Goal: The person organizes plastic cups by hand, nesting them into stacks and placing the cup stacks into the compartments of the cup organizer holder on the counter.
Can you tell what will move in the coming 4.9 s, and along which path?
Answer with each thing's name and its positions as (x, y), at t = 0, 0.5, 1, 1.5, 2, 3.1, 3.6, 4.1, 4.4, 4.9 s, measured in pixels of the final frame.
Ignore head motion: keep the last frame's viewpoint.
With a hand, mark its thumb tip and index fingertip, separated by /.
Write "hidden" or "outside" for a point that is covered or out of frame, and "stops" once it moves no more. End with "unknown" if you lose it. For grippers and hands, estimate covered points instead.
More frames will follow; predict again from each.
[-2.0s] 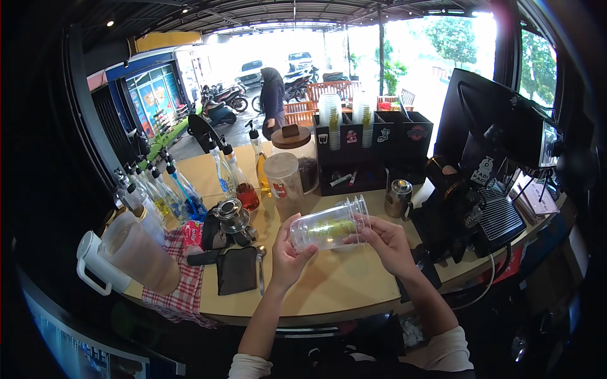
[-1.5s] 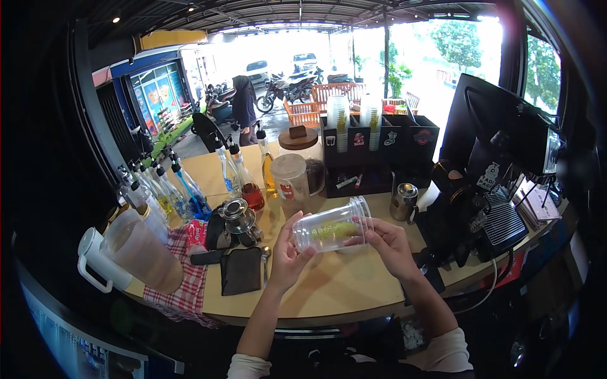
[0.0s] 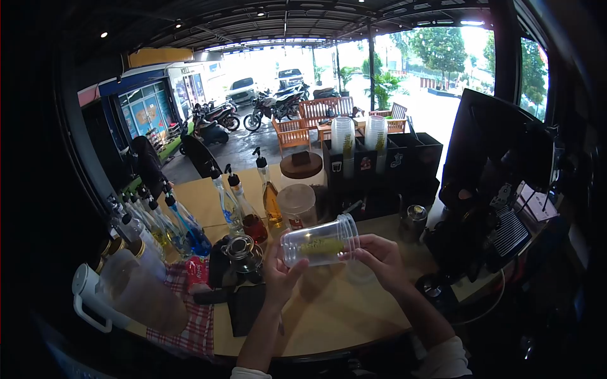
stack of clear cups with yellow print: (320, 244) (337, 243) (346, 247) (350, 248) (355, 249) (359, 240) (393, 210) (364, 114) (343, 117) (342, 131)
left hand: (307, 262)/(288, 232) (327, 262)/(304, 231) (334, 267)/(313, 232) (338, 270)/(318, 233) (342, 270)/(322, 232) (347, 242)/(326, 219) (406, 232)/(377, 175) (387, 253)/(382, 234) (376, 244)/(372, 228) (374, 242)/(370, 226)
right hand: (356, 252)/(349, 244) (374, 251)/(366, 241) (385, 255)/(375, 247) (391, 256)/(380, 248) (395, 257)/(385, 247) (388, 275)/(383, 259) (391, 228)/(409, 180) (357, 112)/(370, 85) (333, 113)/(336, 89) (333, 131)/(334, 111)

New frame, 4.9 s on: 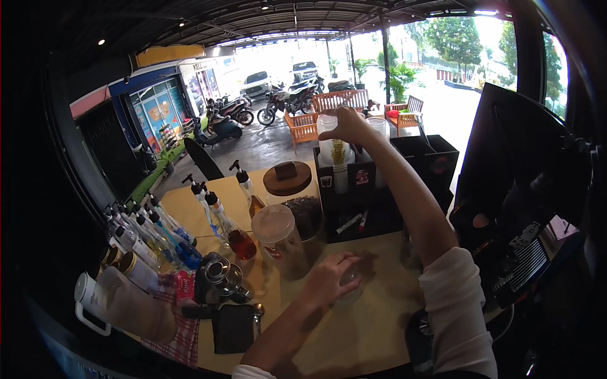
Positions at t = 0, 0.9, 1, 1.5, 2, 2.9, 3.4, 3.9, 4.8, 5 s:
stack of plain clear cups: (348, 284) (348, 284) (343, 276) (341, 277) (368, 260) (371, 262) (340, 265) (347, 237) (347, 231) (346, 224)
short stack of plain clear cups: hidden hidden hidden hidden hidden hidden (412, 249) (424, 133) (412, 153) (411, 153)
left hand: (360, 279)/(358, 259) (337, 282)/(320, 251) (348, 292)/(322, 252) (332, 294)/(314, 263) (351, 325)/(318, 268) (376, 324)/(347, 275) (349, 303)/(328, 261) (354, 268)/(326, 234) (347, 250)/(332, 225) (346, 247)/(330, 225)
right hand: (320, 139)/(323, 114) (325, 174)/(324, 132) (328, 214)/(323, 168) (386, 315)/(401, 266) (353, 325)/(376, 276) (374, 311)/(392, 266) (419, 237)/(439, 196) (420, 128)/(431, 102) (416, 161)/(408, 144) (411, 133)/(410, 117)

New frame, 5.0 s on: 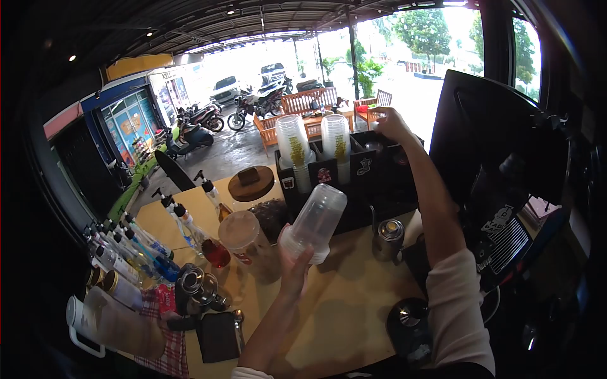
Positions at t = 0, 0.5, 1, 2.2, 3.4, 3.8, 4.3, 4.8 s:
stack of plain clear cups: (314, 224) (316, 251) (324, 278) (309, 280) (323, 221) (321, 221) (318, 206) (389, 132)
short stack of plain clear cups: hidden hidden hidden (374, 208) (371, 134) (371, 143) hidden hidden
left hand: (309, 247)/(293, 227) (336, 289)/(280, 248) (305, 326)/(286, 270) (292, 310)/(287, 266) (304, 249)/(305, 220) (303, 249)/(305, 223) (306, 237)/(301, 215) (346, 209)/(312, 178)
right hand: (372, 127)/(370, 111) (311, 289)/(338, 232) (310, 321)/(334, 261) (391, 194)/(395, 174) (366, 140)/(369, 120) (363, 145)/(373, 141) (327, 147)/(343, 147) (378, 127)/(400, 88)

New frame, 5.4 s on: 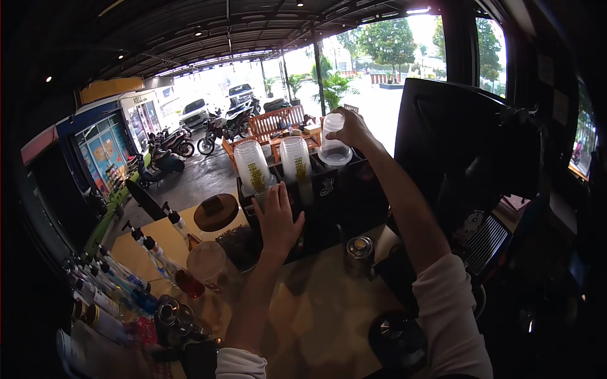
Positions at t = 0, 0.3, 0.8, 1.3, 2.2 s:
stack of plain clear cups: (335, 140) (332, 148) (333, 160) stops
right hand: (326, 138)/(333, 112) (326, 151)/(327, 126) (326, 168)/(334, 152) (320, 165)/(331, 154) (319, 166)/(330, 153)

